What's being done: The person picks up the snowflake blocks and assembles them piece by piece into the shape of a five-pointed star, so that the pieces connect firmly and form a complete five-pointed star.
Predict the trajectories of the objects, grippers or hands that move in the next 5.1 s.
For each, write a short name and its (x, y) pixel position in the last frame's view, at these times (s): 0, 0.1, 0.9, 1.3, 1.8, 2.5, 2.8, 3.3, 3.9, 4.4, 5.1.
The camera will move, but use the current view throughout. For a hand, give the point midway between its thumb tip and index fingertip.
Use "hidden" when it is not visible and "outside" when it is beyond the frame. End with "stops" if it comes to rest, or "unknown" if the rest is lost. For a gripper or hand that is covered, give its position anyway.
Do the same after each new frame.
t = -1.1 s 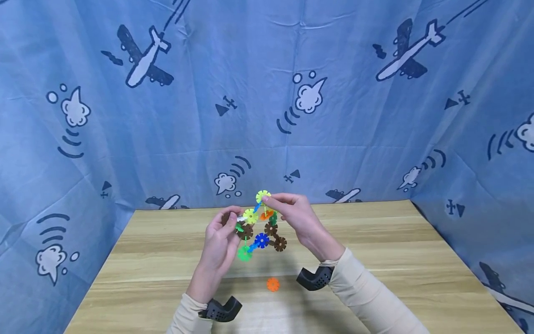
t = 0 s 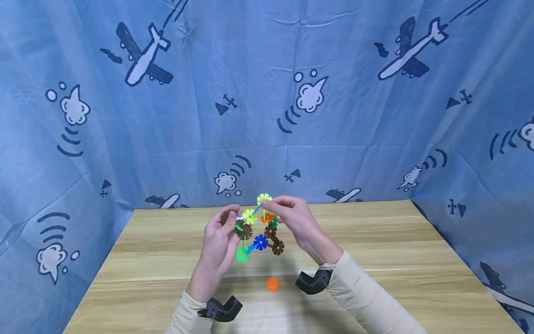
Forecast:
multicolored snowflake block assembly: (259, 229) (259, 229) (261, 228) (266, 232) (265, 240) (264, 239) (263, 239) (264, 241) (263, 242) (252, 236) (231, 226)
left hand: (246, 210) (247, 209) (253, 212) (257, 218) (272, 219) (266, 216) (263, 217) (263, 219) (263, 220) (249, 215) (226, 207)
right hand: (271, 205) (271, 205) (277, 204) (276, 210) (271, 216) (276, 212) (279, 210) (283, 211) (283, 211) (298, 211) (283, 268)

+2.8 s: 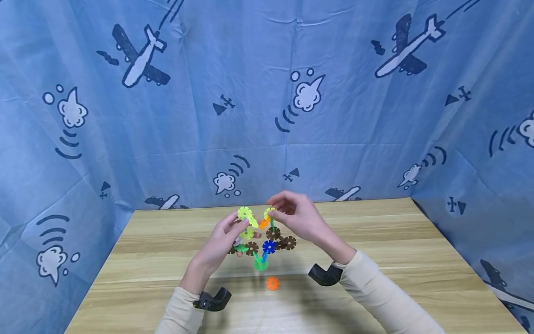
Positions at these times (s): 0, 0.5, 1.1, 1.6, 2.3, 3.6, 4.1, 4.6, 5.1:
multicolored snowflake block assembly: (261, 238) (262, 241) (262, 242) (250, 235) (230, 226) (228, 225) (246, 230) (256, 239) (258, 239)
orange snowflake block: (273, 283) (273, 283) (273, 283) (273, 283) (273, 283) (276, 246) (257, 207) (253, 216) (258, 217)
left hand: (261, 217) (261, 219) (261, 220) (247, 215) (224, 207) (221, 205) (243, 208) (255, 216) (257, 219)
right hand: (277, 209) (280, 210) (281, 210) (297, 210) (282, 268) (284, 247) (267, 209) (263, 217) (267, 219)

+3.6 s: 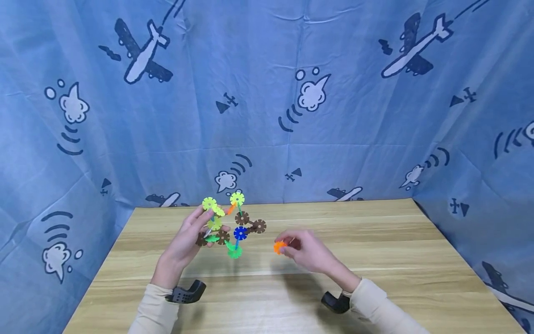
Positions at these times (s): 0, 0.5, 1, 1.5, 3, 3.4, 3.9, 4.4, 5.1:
multicolored snowflake block assembly: (230, 225) (249, 230) (259, 240) (261, 240) (261, 242) stops
orange snowflake block: (279, 247) (262, 208) (257, 218) (262, 219) (261, 224) stops
left hand: (224, 205) (246, 209) (258, 216) (260, 219) (259, 216) stops
right hand: (287, 248) (272, 210) (266, 218) (271, 220) (270, 230) (271, 234) (270, 235) (270, 233) (270, 229)

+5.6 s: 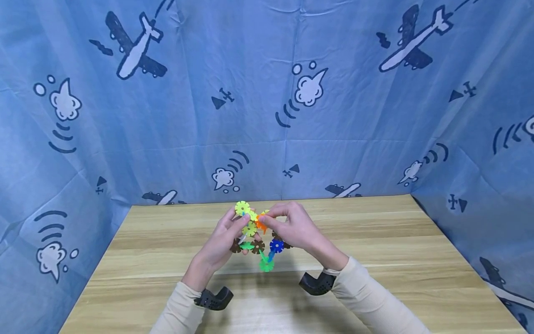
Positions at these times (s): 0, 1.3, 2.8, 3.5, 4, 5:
right hand: (268, 222) (270, 217) (279, 217) (283, 210) stops

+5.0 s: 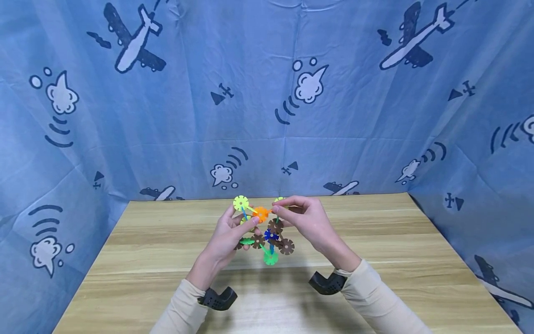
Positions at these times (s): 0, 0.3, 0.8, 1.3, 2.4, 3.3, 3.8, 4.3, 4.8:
multicolored snowflake block assembly: (264, 231) (264, 231) (264, 232) (264, 233) (264, 232) (259, 227) (261, 224) (265, 211) (263, 208)
orange snowflake block: (261, 214) (261, 215) (260, 216) (261, 216) (262, 217) (256, 212) (261, 210) (266, 198) (268, 195)
right hand: (282, 207) (281, 208) (281, 208) (281, 209) (283, 211) (281, 209) (284, 223) (290, 211) (292, 210)

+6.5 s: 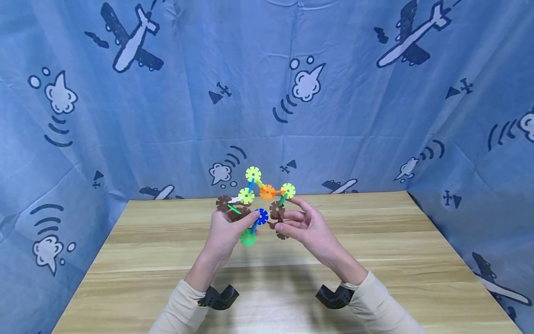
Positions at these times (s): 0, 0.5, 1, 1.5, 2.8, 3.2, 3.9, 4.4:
multicolored snowflake block assembly: (258, 206) (259, 207) (259, 207) (259, 208) (259, 209) (259, 209) (264, 215) (268, 224)
orange snowflake block: (267, 192) (268, 192) (270, 192) (268, 194) (269, 195) (268, 194) (272, 200) (277, 211)
left hand: (264, 211) (266, 213) (265, 213) (266, 213) (267, 214) (270, 216) (270, 220) (274, 228)
right hand: (291, 210) (291, 210) (291, 210) (289, 212) (290, 211) (289, 211) (291, 218) (295, 228)

